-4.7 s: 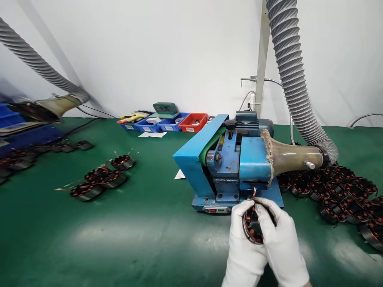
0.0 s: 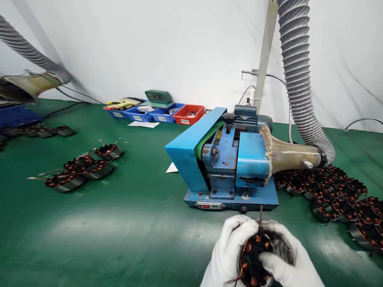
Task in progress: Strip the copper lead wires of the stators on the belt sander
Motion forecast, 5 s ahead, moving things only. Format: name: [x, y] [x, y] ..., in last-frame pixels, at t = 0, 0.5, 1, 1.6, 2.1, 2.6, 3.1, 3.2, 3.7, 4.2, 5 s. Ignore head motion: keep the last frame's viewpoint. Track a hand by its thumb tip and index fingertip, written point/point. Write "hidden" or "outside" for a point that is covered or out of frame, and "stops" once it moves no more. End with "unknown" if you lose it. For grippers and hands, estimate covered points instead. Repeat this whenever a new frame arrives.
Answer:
copper-wound stator: [262, 258] [261, 262] [260, 265] [254, 203] [255, 216] [260, 230] [260, 275] [249, 265] outside [261, 260] [252, 205]
right hand: [257, 261]/[255, 234] [295, 244]/[289, 217] [291, 206]/[286, 199] [252, 187]/[246, 185] [254, 201]/[248, 195] [258, 210]/[251, 204] [283, 268]/[268, 242] [309, 235]/[294, 216] [300, 214]/[292, 207] [283, 205]/[278, 200] [253, 196]/[247, 193]

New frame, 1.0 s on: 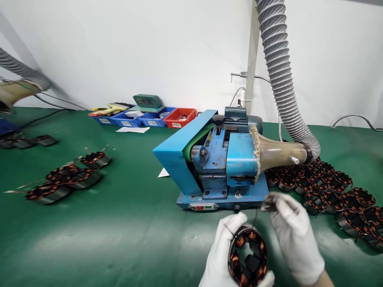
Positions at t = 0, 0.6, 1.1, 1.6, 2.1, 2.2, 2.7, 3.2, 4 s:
copper-wound stator: [248, 257] [243, 200] [245, 212] [249, 225] [249, 267] [239, 259] [255, 277] [247, 251] [242, 203]
left hand: [264, 250]/[250, 227] [257, 201]/[242, 185] [253, 214]/[242, 194] [244, 203]/[250, 202] [268, 280]/[245, 229] [250, 258]/[240, 222] [248, 241]/[250, 250] unknown
right hand: [276, 200]/[272, 194] [242, 185]/[237, 183] [244, 198]/[239, 193] [248, 206]/[242, 201] [268, 257]/[257, 236] [291, 224]/[279, 209] [283, 206]/[277, 201] [268, 199]/[264, 195] [243, 194]/[238, 191]

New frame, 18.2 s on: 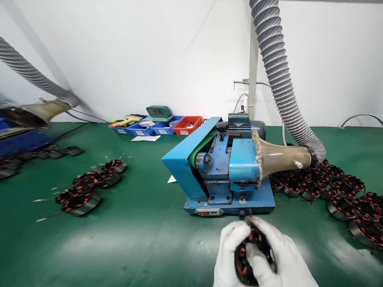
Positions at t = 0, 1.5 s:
copper-wound stator: [254, 257] [249, 205]
left hand: [254, 249]/[244, 231] [263, 215]/[247, 196]
right hand: [254, 241]/[251, 218] [252, 200]/[245, 199]

